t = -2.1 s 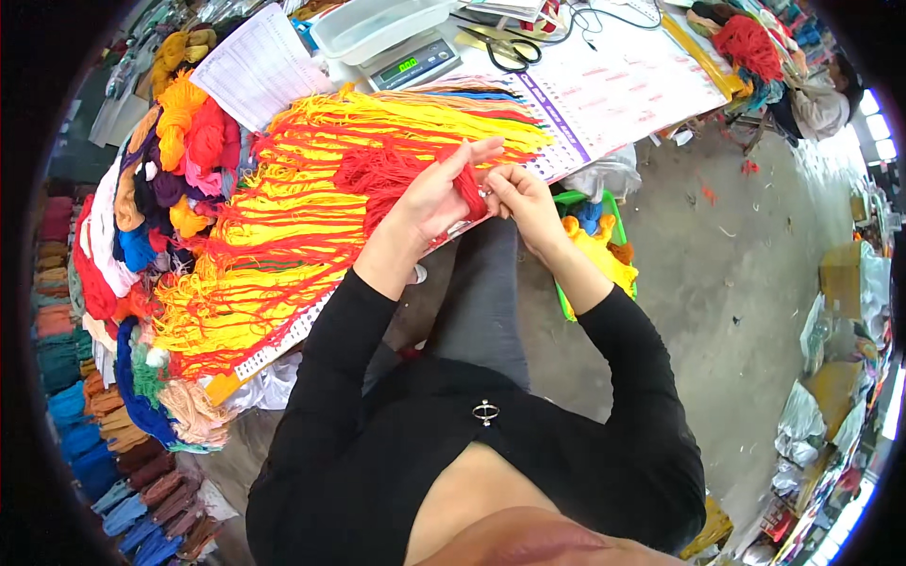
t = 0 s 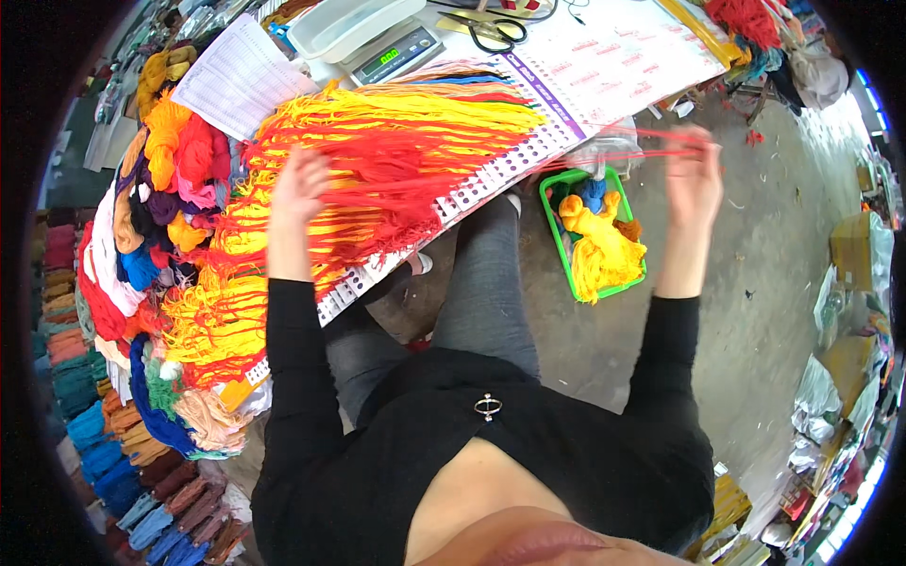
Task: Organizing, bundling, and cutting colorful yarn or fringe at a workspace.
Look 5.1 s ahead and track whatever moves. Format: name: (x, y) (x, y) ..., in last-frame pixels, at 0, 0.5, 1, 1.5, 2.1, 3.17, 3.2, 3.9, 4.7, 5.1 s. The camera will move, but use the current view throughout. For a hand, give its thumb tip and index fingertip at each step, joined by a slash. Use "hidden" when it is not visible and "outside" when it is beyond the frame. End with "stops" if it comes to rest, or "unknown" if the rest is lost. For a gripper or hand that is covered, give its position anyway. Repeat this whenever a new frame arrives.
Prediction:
loose red yarn strands: (379, 181) (381, 177) (409, 157) (410, 154) (431, 167) (390, 169) (390, 169) (386, 168) (370, 178) (412, 152)
left hand: (299, 147)/(314, 156) (363, 95)/(390, 85) (539, 120)/(550, 132) (528, 108)/(532, 114) (432, 101)/(438, 102) (452, 133)/(490, 136) (454, 133)/(492, 136) (444, 129)/(480, 133) (314, 97)/(333, 85) (541, 112)/(558, 129)
right hand: (712, 150)/(701, 143) (665, 117)/(663, 109) (553, 126)/(555, 132) (551, 129)/(556, 131) (554, 126)/(555, 137) (496, 161)/(488, 167) (496, 161)/(488, 167) (496, 178)/(496, 183) (702, 125)/(702, 112) (565, 123)/(566, 127)

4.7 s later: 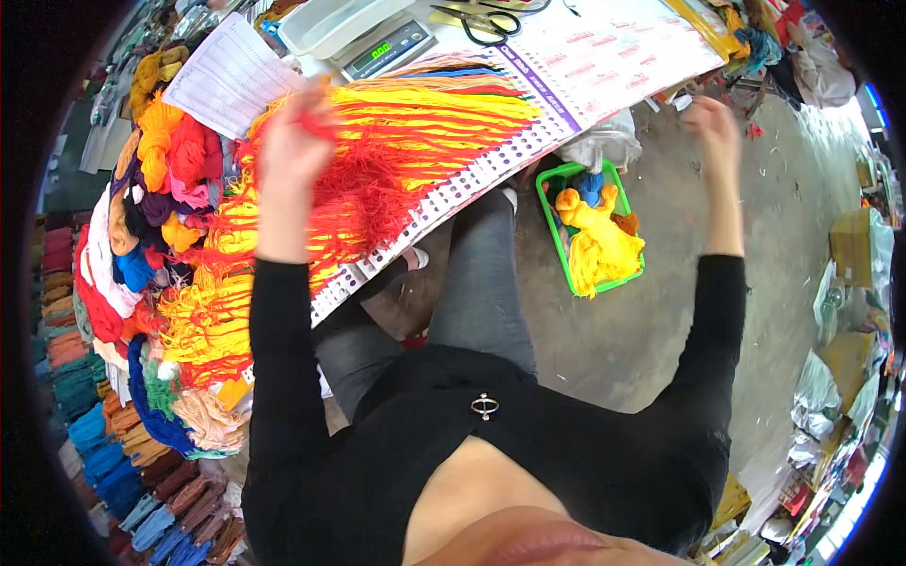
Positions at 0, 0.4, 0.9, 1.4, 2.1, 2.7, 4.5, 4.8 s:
loose red yarn strands: (354, 177) (398, 148) (395, 149) (394, 148) (324, 172) (310, 218) (255, 256) (264, 266)
thick red yarn bundle: hidden hidden hidden hidden hidden hidden (270, 371) (276, 389)
left hand: (295, 97)/(314, 84) (528, 102)/(547, 119) (549, 119)/(551, 122) (544, 109)/(548, 113) (217, 146)/(238, 139) (199, 209)/(210, 210) (214, 323)/(207, 298) (241, 338)/(230, 325)
right hand: (695, 113)/(695, 99) (554, 114)/(555, 117) (553, 112)/(553, 115) (555, 111)/(555, 117) (557, 102)/(557, 110) (329, 195)/(328, 203) (269, 321)/(256, 278) (272, 328)/(269, 304)

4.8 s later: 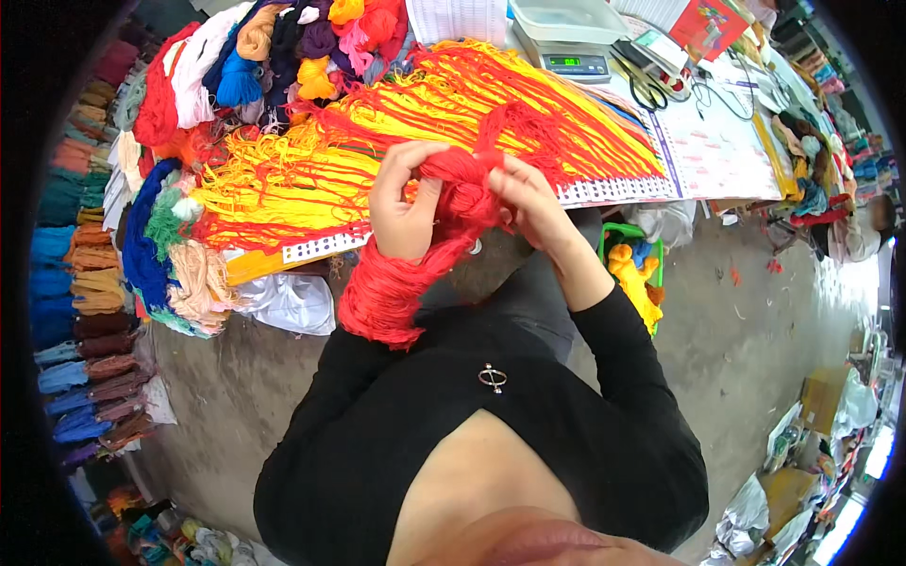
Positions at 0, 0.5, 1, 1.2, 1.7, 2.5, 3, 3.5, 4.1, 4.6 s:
loose red yarn strands: (517, 130) (545, 176) (490, 250) (498, 275) (480, 276) (474, 250) (485, 252) (427, 323) (408, 294) hidden
thick red yarn bundle: (425, 241) (478, 263) (460, 303) (457, 299) (463, 309) (455, 295) (464, 304) (404, 279) (355, 291) (352, 300)
left hand: (441, 168)/(442, 149) (396, 297)/(407, 284) (436, 327)/(453, 307) (426, 294)/(438, 283) (426, 295)/(417, 264) (396, 264)/(402, 242) (421, 266)/(466, 276) (336, 278)/(354, 298) (246, 310)/(253, 287) (226, 329)/(238, 298)
right hand: (487, 179)/(469, 165) (604, 234)/(583, 178) (470, 260)/(481, 201) (477, 265)/(475, 228) (436, 295)/(429, 273) (440, 267)/(436, 260) (481, 257)/(488, 264) (481, 330)/(488, 319) (511, 278)/(509, 266) (449, 283)/(445, 264)

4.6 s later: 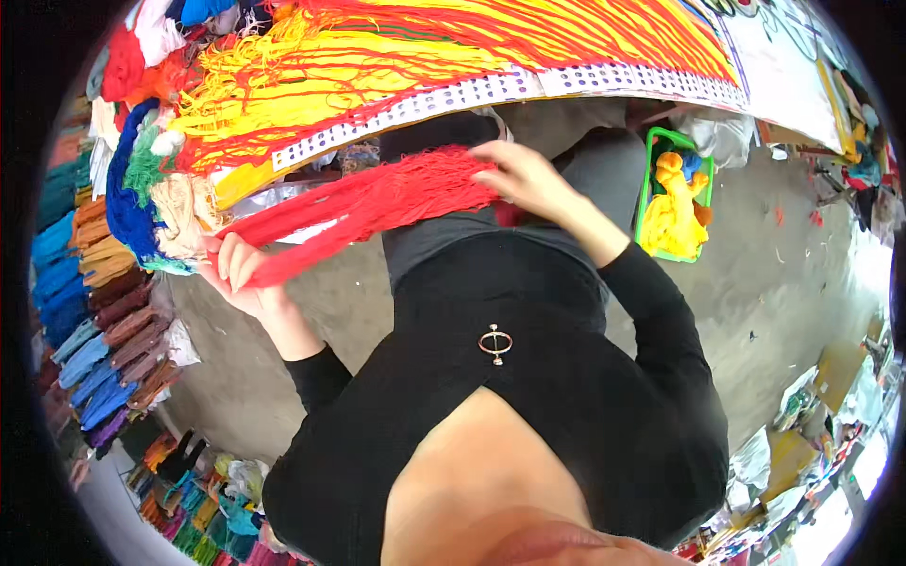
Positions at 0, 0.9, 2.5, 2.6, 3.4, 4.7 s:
thick red yarn bundle: (361, 205) (422, 281) (374, 202) (384, 167) hidden hidden
left hand: (201, 267)/(209, 227) (308, 234)/(319, 251) (272, 257)/(246, 252) (246, 198)/(230, 181) outside (106, 200)/(106, 214)
right hand: (481, 178)/(474, 154) (435, 306)/(442, 287) (468, 195)/(463, 193) (469, 193)/(458, 190) (518, 173)/(512, 178) (510, 171)/(507, 178)

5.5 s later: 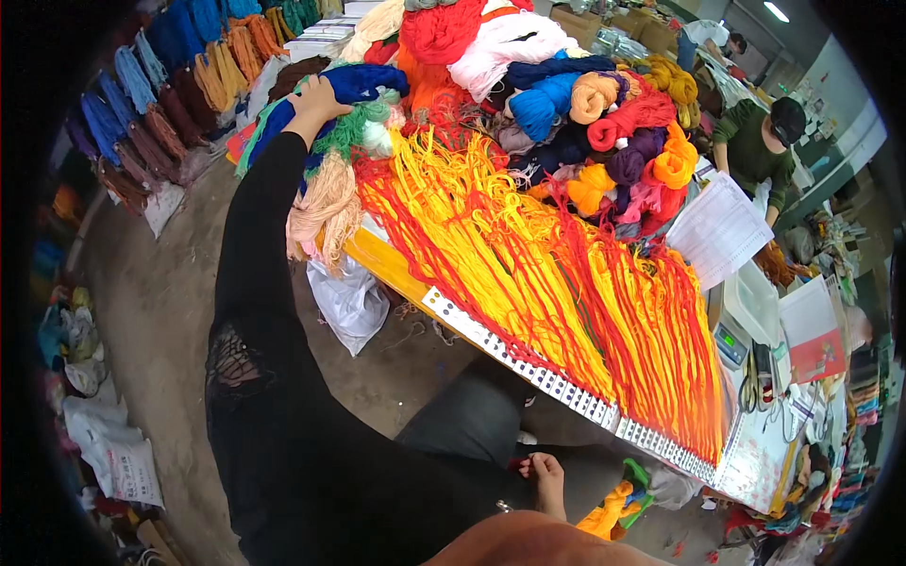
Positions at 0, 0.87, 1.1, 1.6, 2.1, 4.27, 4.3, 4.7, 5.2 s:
large royal blue yarn bundle: (328, 91) (313, 71) (321, 60) (308, 34) (516, 242) (574, 378) (578, 378) (582, 386) (594, 410)
green yarn bundle: (354, 125) (294, 131) (294, 136) (309, 155) (438, 163) (317, 130) stops
left hand: (352, 101)/(321, 80) (290, 9)/(291, 23) outside unknown
right hand: (538, 455)/(532, 456) (538, 455)/(531, 456) (538, 454)/(530, 455) (519, 447)/(513, 446) (499, 331)/(472, 272) (591, 333)/(575, 312) (596, 333)/(579, 310) (608, 337)/(593, 315) (560, 372)/(546, 353)

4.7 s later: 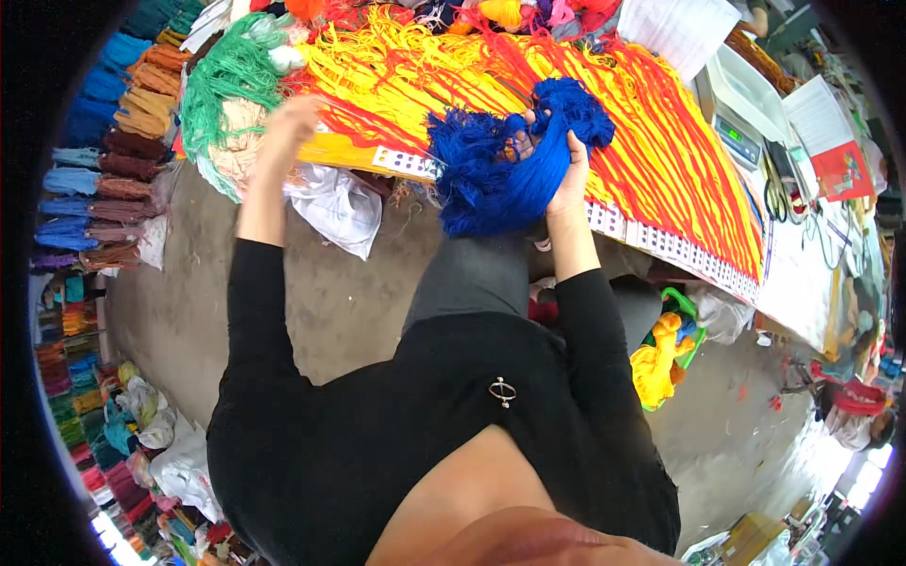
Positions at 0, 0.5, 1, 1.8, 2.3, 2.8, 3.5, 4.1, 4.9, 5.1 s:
large royal blue yarn bundle: (527, 170) (529, 180) (585, 264) (839, 325) (793, 277) (790, 268) stops
small royal blue yarn bundle: hidden (526, 112) (447, 176) (253, 218) (335, 235) (313, 190) (358, 243) (444, 204) (442, 187) (510, 209)
left hand: (310, 109)/(320, 101) (295, 133)/(314, 131) (435, 139)/(467, 140) (192, 191)/(212, 183) (233, 184)/(250, 183) (299, 172)/(316, 166) (347, 226)/(366, 225) (449, 233)/(457, 210) (445, 234)/(441, 219) (470, 256)/(474, 230)
right hand: (575, 133)/(549, 115) (514, 172)/(493, 158) (556, 244)/(537, 194) (821, 292)/(822, 302) (789, 272)/(798, 258) (767, 244)/(770, 233) (487, 137)/(494, 131) (452, 246)/(451, 233) (473, 258)/(473, 231) (492, 240)/(486, 231)

